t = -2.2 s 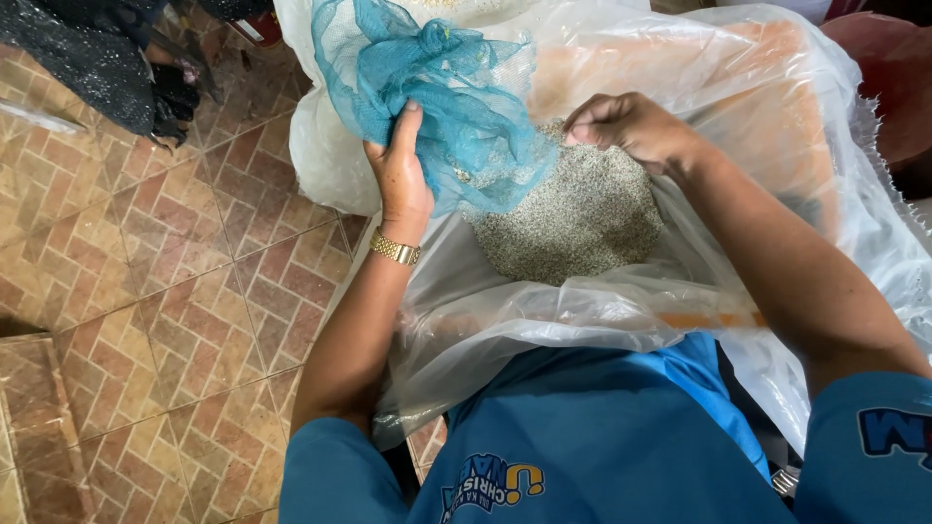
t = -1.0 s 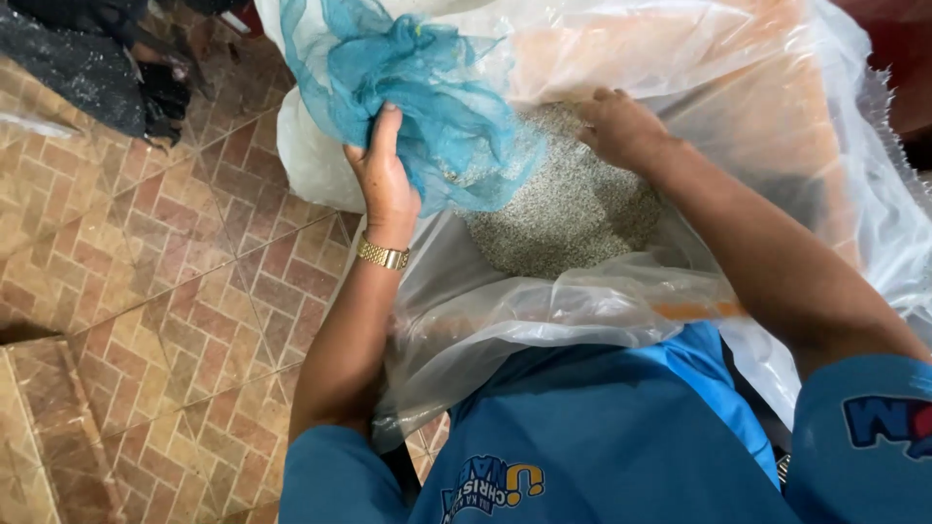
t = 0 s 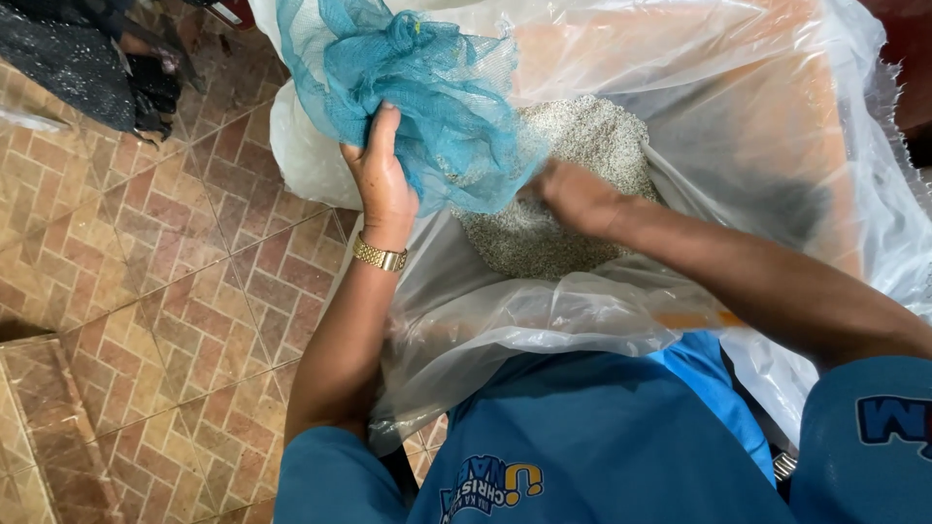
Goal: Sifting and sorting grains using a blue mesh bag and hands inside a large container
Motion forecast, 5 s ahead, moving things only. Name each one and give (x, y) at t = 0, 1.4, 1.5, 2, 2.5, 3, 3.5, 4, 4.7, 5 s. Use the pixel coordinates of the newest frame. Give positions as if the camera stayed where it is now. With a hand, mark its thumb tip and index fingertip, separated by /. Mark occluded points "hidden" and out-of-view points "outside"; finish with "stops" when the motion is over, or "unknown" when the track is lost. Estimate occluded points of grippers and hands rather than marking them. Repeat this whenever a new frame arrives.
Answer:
blue mesh bag: (412, 99) (413, 101) (411, 98) (395, 94) (375, 94) (371, 95) (376, 94) (380, 91) (377, 93) (376, 97)
left hand: (391, 106)/(361, 79) (389, 105)/(370, 94) (388, 105)/(366, 100) (371, 102)/(342, 74) (352, 104)/(325, 98) (349, 110)/(320, 97) (352, 109)/(325, 93) (355, 105)/(334, 105) stops
right hand: (551, 201)/(517, 202) (512, 252)/(499, 210) (518, 237)/(504, 212) (556, 129)/(551, 120) (536, 136)/(556, 145) (518, 148)/(505, 130) (522, 227)/(518, 196) (523, 138)/(537, 138) (525, 131)/(541, 150) (554, 121)/(549, 116)

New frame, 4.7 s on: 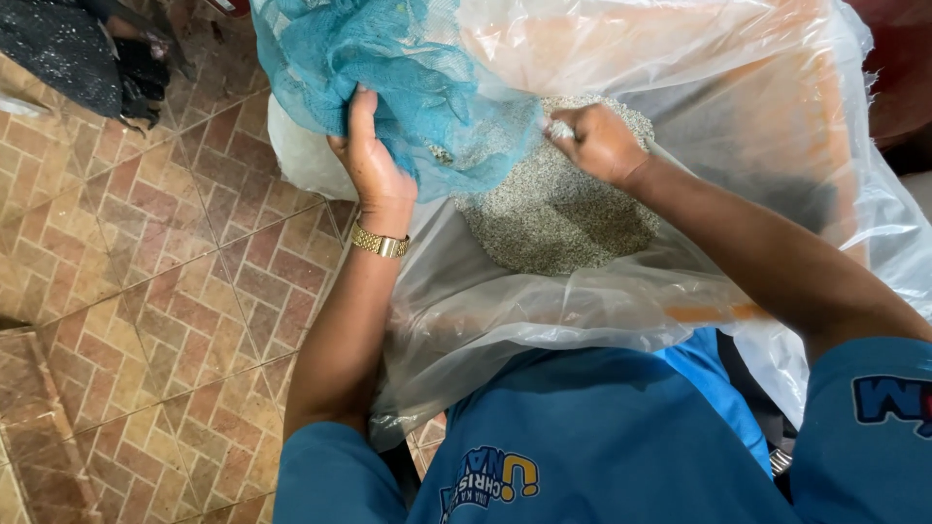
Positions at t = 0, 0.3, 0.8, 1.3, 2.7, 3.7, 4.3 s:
blue mesh bag: (390, 84) (389, 89) (392, 88) (395, 84) (396, 84) (394, 87) (418, 100)
left hand: (368, 94)/(343, 87) (368, 96)/(345, 90) (368, 97)/(341, 87) (371, 98)/(341, 79) (372, 98)/(342, 77) (376, 95)/(345, 71) (399, 99)/(373, 77)
right hand: (537, 128)/(550, 148) (565, 119)/(559, 114) (537, 147)/(547, 162) (521, 157)/(519, 153) (525, 188)/(541, 178) (538, 149)/(561, 159) (524, 272)/(485, 257)

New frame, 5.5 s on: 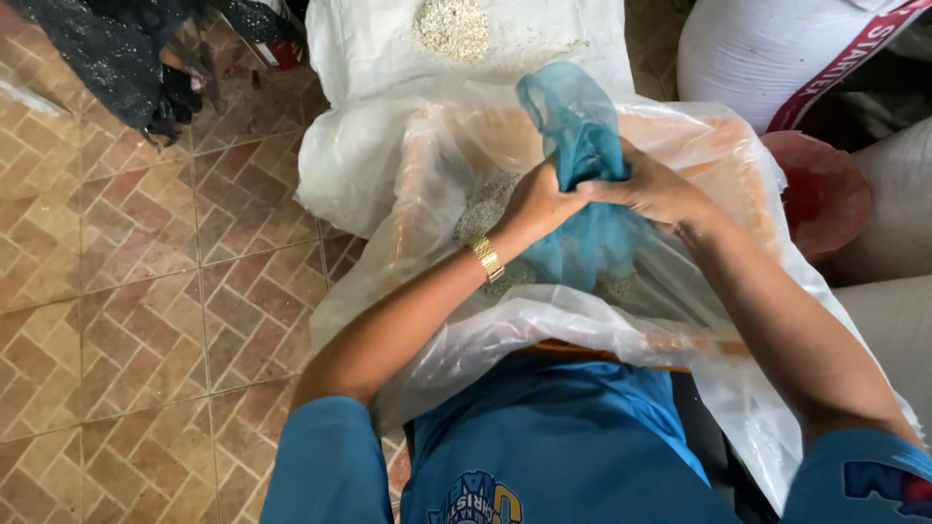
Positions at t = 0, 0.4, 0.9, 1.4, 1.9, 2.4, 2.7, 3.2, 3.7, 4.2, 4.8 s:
blue mesh bag: (582, 167) (593, 177) (603, 162) (577, 186) (574, 187) (622, 163) (596, 168) (565, 180) (600, 173) (594, 169) (561, 184)
left hand: (592, 186)/(583, 172) (548, 196)/(550, 180) (492, 199)/(497, 187) (525, 168)/(534, 169) (543, 154)/(533, 153) (516, 189)/(524, 180) (531, 156)/(537, 185) (541, 113)/(548, 158) (522, 185)/(519, 186) (519, 164)/(533, 155) (531, 135)/(525, 142)
right hand: (568, 188)/(577, 144) (646, 166)/(637, 152) (683, 150)/(674, 149) (613, 184)/(612, 174) (604, 197)/(606, 193) (697, 135)/(657, 126) (639, 156)/(621, 152) (599, 210)/(608, 202) (638, 167)/(621, 159) (640, 161)/(623, 152) (600, 209)/(605, 201)

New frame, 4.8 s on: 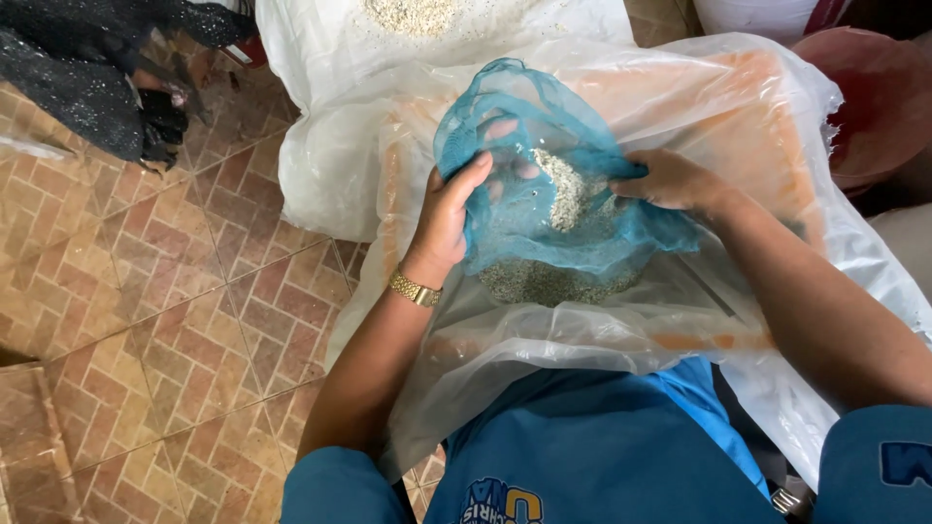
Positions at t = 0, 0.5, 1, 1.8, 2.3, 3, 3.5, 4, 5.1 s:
blue mesh bag: (553, 178) (573, 174) (604, 159) (556, 170) (569, 160) (600, 140) (567, 154) (573, 137) (576, 142)
left hand: (501, 147)/(499, 150) (529, 158)/(521, 158) (504, 196)/(515, 188) (513, 140)/(502, 151) (514, 151)/(508, 153) (488, 176)/(499, 148) (478, 155)/(477, 129) (478, 162)/(474, 158) (487, 159)/(497, 169)
right hand: (606, 190)/(611, 175) (607, 166)/(598, 151) (672, 137)/(640, 113) (601, 178)/(612, 160) (614, 153)/(612, 135) (671, 126)/(651, 104) (628, 151)/(633, 133) (652, 121)/(639, 95) (652, 126)/(645, 101)

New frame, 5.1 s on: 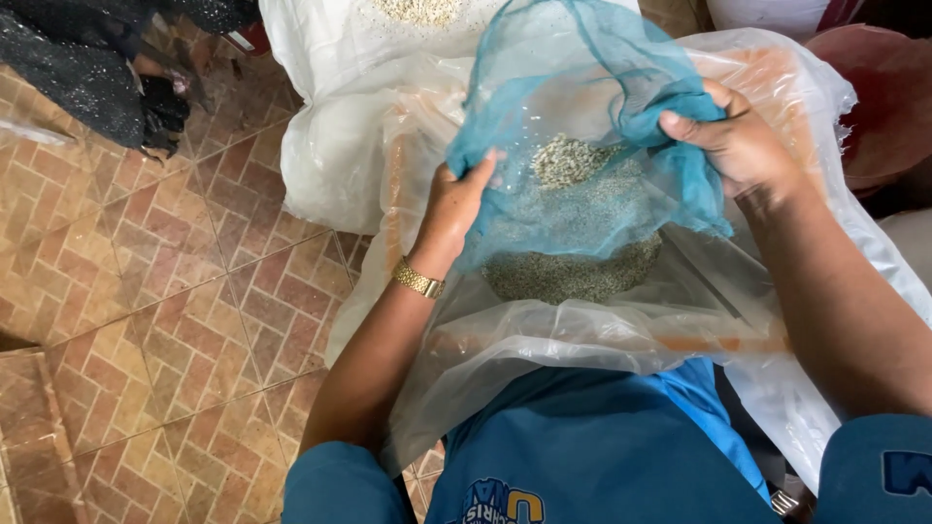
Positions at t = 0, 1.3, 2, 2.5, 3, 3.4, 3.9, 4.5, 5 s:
blue mesh bag: (585, 138) (572, 162) (565, 148) (605, 152) (598, 149) (570, 164) (597, 153) (592, 158) (573, 159)
left hand: (494, 154)/(503, 164) (499, 142)/(504, 166) (500, 143)/(508, 142) (492, 211)/(485, 216) (502, 188)/(513, 183) (518, 156)/(518, 136) (496, 186)/(515, 171) (495, 180)/(512, 171) (505, 173)/(511, 154)
right hand: (664, 123)/(657, 97) (615, 157)/(623, 137) (642, 159)/(658, 131) (654, 146)/(644, 121) (645, 137)/(635, 122) (634, 168)/(648, 147) (639, 144)/(628, 139) (642, 151)/(633, 132) (615, 156)/(624, 138)

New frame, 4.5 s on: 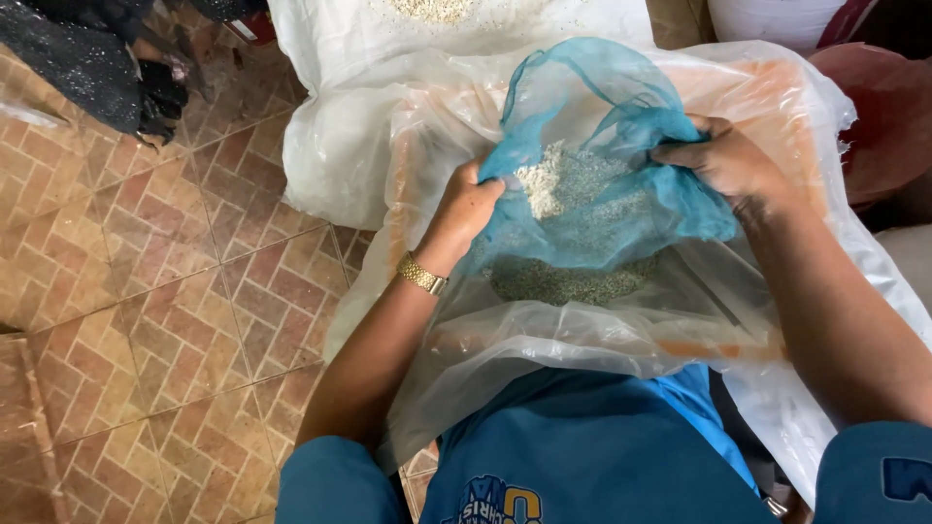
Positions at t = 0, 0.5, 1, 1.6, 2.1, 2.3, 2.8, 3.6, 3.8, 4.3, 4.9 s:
blue mesh bag: (600, 163) (581, 163) (610, 153) (573, 150) (566, 180) (574, 192) (621, 167) (568, 182) (561, 184) (615, 161) (590, 173)
left hand: (502, 181)/(519, 173) (514, 175)/(520, 156) (510, 169)/(483, 194) (496, 134)/(524, 136) (488, 133)/(522, 129) (504, 135)/(500, 148) (516, 182)/(488, 202) (509, 143)/(530, 146) (499, 137)/(532, 140) (514, 180)/(488, 202) (523, 165)/(532, 176)
right hand: (650, 159)/(641, 139) (623, 162)/(631, 145) (676, 127)/(655, 118) (630, 160)/(633, 135) (626, 184)/(637, 164) (627, 183)/(630, 172) (683, 140)/(659, 145) (621, 189)/(624, 169) (612, 194)/(618, 178) (656, 148)/(637, 149) (635, 167)/(622, 162)

